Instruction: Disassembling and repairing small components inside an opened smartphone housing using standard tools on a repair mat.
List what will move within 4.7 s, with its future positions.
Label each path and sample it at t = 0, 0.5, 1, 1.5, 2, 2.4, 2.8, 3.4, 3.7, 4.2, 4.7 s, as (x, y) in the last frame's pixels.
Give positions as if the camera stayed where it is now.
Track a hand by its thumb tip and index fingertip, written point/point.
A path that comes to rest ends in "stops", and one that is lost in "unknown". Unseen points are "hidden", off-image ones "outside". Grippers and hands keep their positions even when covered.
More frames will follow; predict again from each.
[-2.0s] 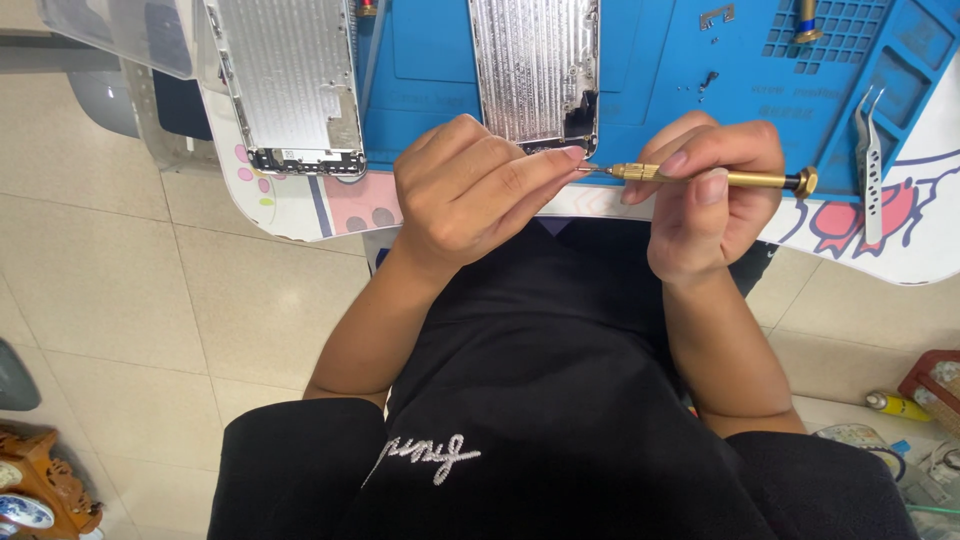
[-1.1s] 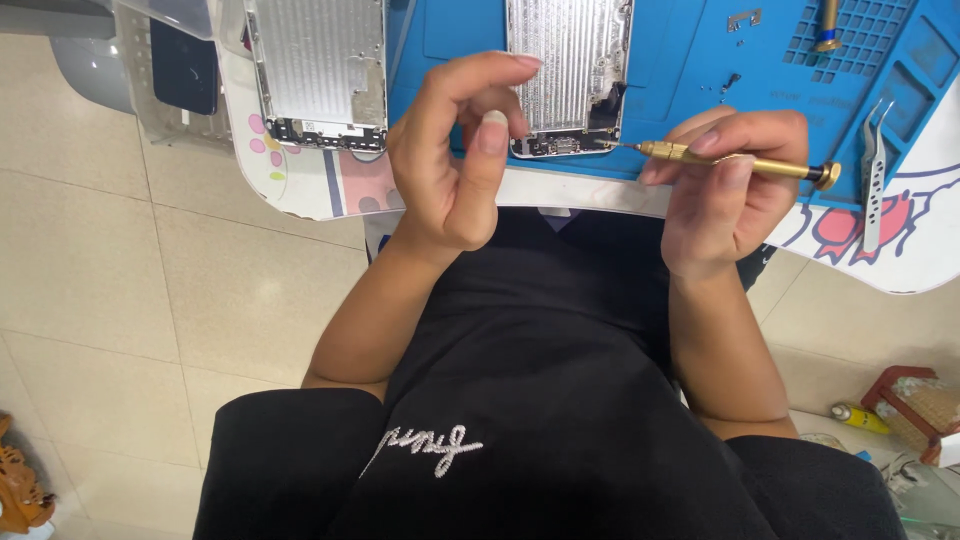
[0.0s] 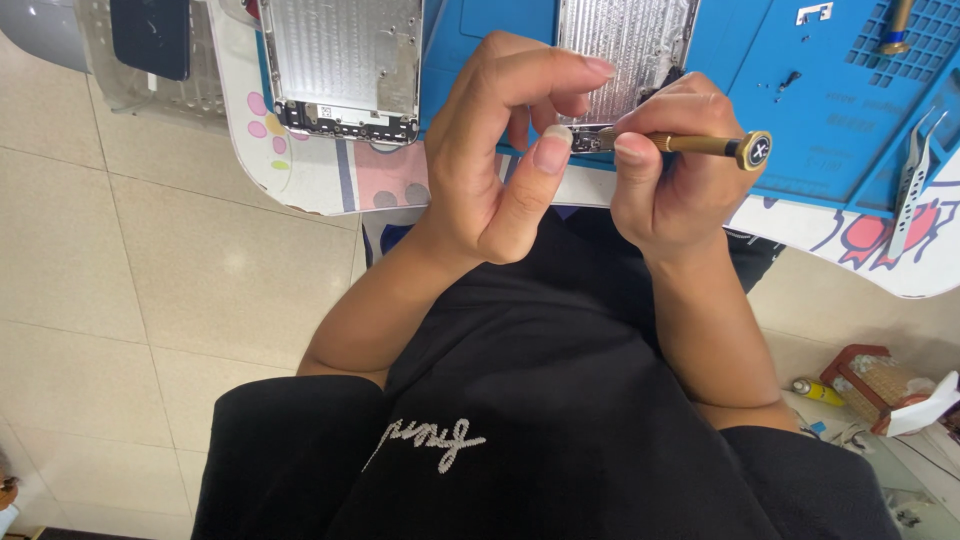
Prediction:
gold precision screwdriver with black band: (678, 143) (668, 147) (652, 145) (609, 146) (618, 156) (618, 160) (619, 164) (820, 205) (909, 192) (864, 159) (855, 154)
left hand: (563, 132)/(585, 71) (566, 133)/(590, 77) (565, 193)/(572, 169) (563, 178)/(577, 144) (573, 177)/(584, 145) (569, 175)/(579, 143) (569, 174)/(590, 140) (590, 173)/(604, 131) (659, 215)/(681, 200) (642, 150)/(679, 131) (614, 140)/(637, 119)
right hand: (615, 131)/(642, 120) (593, 126)/(624, 126) (587, 143)/(619, 102) (600, 173)/(657, 165) (599, 181)/(653, 166) (638, 184)/(650, 192) (627, 221)/(637, 203) (786, 225)/(805, 180) (909, 193)/(892, 161) (854, 154)/(851, 136) (848, 156)/(836, 135)

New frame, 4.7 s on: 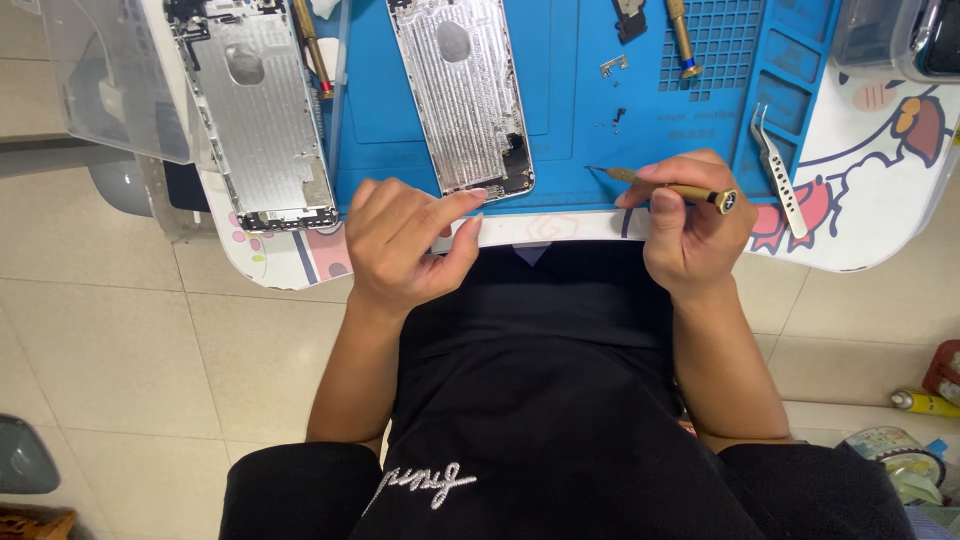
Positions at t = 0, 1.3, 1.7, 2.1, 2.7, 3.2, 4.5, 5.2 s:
gold precision screwdriver with black band: (666, 186) (582, 180) (553, 204) (547, 205) (548, 198) (549, 196) (564, 185) (526, 200)
left hand: (474, 211)/(475, 196) (468, 224)/(450, 226) (470, 218)/(453, 221) (470, 213)/(456, 218) (474, 216)/(457, 217) (478, 216)/(456, 214) (412, 228)/(420, 199) (400, 256)/(425, 217)
right hand: (657, 189)/(653, 173) (604, 174)/(579, 171) (571, 202)/(547, 193) (565, 205)/(541, 193) (563, 200)/(543, 189) (565, 196)/(545, 185) (554, 188)/(559, 173) (503, 212)/(524, 179)

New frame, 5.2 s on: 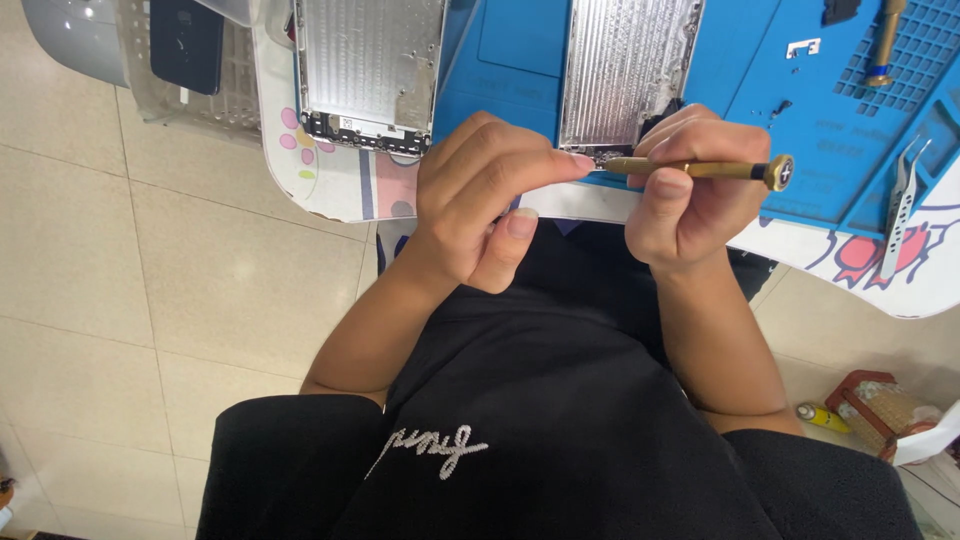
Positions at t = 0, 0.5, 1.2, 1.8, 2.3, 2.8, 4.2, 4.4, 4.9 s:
gold precision screwdriver with black band: (690, 168) (666, 159) (654, 161) (645, 170) (612, 202) (646, 186) (618, 175) stops
left hand: (536, 207)/(574, 161) (536, 213)/(581, 164) (540, 211)/(584, 166) (544, 206)/(575, 168) (532, 218)/(578, 172) (538, 221)/(571, 176) (561, 198)/(586, 161) (566, 200)/(590, 162) (575, 179)/(588, 156)
right hand: (662, 177)/(684, 141) (632, 161)/(657, 139) (615, 153)/(641, 138) (589, 158)/(634, 145) (580, 193)/(622, 161) (621, 181)/(590, 164) (620, 198)/(661, 193) (624, 198)/(644, 180) (619, 193)/(643, 198)

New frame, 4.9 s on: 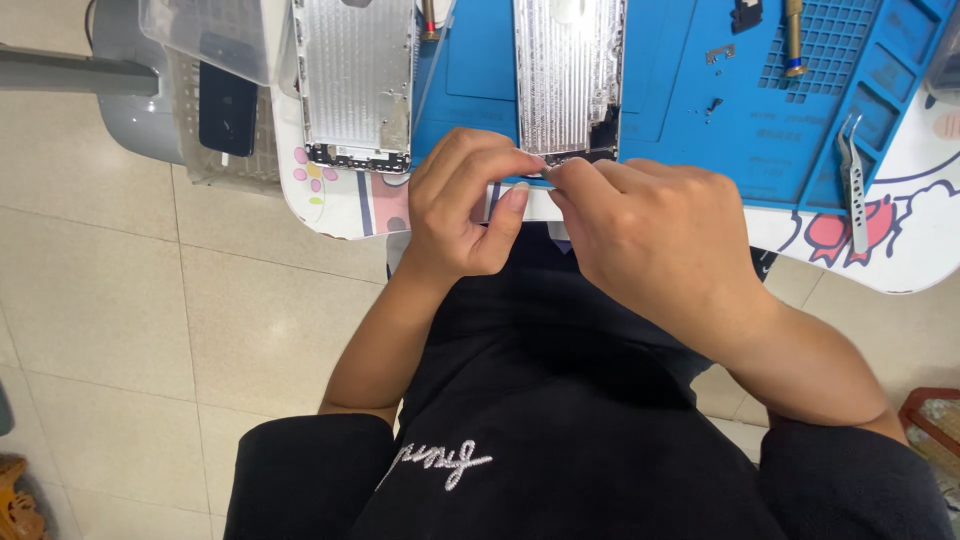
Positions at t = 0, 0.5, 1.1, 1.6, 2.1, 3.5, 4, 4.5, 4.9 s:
gold precision screwdriver with black band: (550, 174) (633, 113) (602, 143) (592, 152) (589, 146) (806, 126) (779, 130) (777, 139) (701, 155)
left hand: (522, 182)/(528, 161) (567, 183)/(561, 157) (574, 182)/(558, 151) (569, 179)/(559, 145) (571, 178)/(559, 149) (572, 174)/(565, 146) (569, 176)/(562, 149) stops
right hand: (559, 189)/(578, 191) (647, 135)/(628, 115) (605, 171)/(597, 155) (600, 181)/(588, 163) (601, 178)/(587, 159) (812, 136)/(783, 117) (777, 132)/(757, 124) (787, 148)/(757, 131) (731, 159)/(687, 145)

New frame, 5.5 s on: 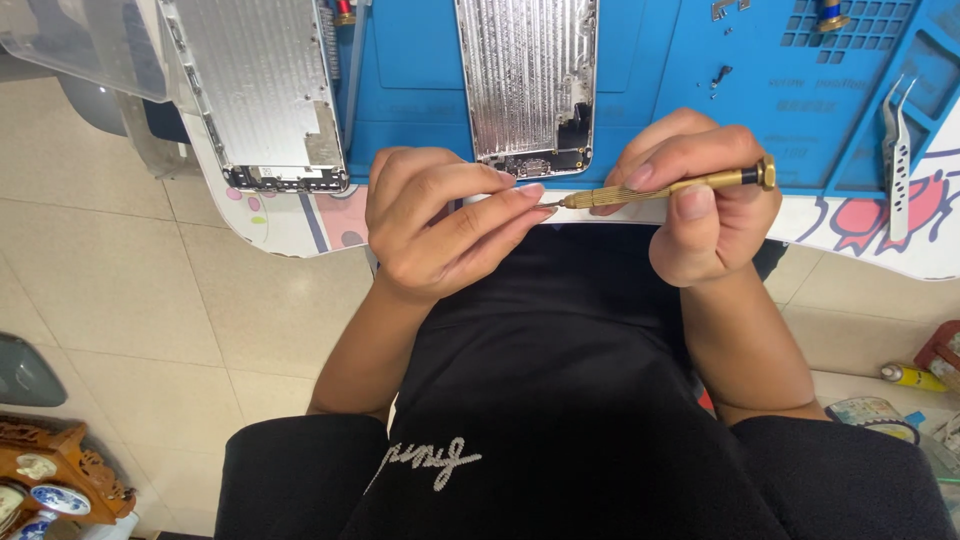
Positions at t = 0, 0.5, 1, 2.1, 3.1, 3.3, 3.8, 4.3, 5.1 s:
gold precision screwdriver with black band: (660, 189) (667, 190) (661, 192) (656, 190) (660, 181) (663, 181) (665, 156) (625, 165) (615, 173)
left hand: (551, 212)/(535, 195) (547, 209)/(526, 200) (543, 206)/(526, 196) (545, 209)/(528, 198) (547, 206)/(523, 188) (547, 212)/(524, 181) (526, 201)/(512, 164) stops
right hand: (691, 182)/(653, 168) (704, 182)/(661, 170) (689, 188)/(654, 176) (690, 182)/(651, 172) (695, 179)/(658, 160) (700, 179)/(661, 158) (648, 158)/(659, 135) (607, 166)/(612, 147) (602, 176)/(604, 152)

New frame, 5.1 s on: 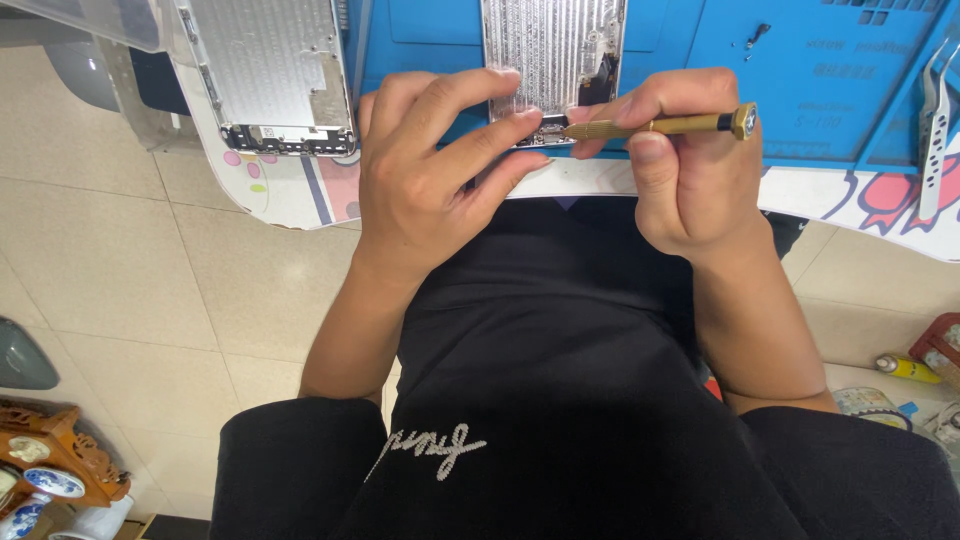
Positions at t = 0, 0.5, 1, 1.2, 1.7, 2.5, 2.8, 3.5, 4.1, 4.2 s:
gold precision screwdriver with black band: (651, 127) (643, 131) (636, 142) (627, 147) (631, 152) (580, 167) (568, 187) (573, 199) (823, 144) (908, 120)
left hand: (547, 169)/(532, 117) (538, 164)/(535, 118) (538, 165)/(532, 121) (539, 168)/(533, 122) (540, 170)/(533, 127) (538, 172)/(524, 130) (528, 163)/(528, 126) (545, 162)/(536, 122) stops
right hand: (637, 130)/(638, 106) (626, 132)/(628, 109) (617, 148)/(623, 120) (606, 149)/(609, 126) (606, 154)/(611, 128) (539, 171)/(556, 158) (535, 189)/(543, 164) (546, 208)/(559, 177) (816, 141)/(823, 120) (868, 131)/(868, 107)

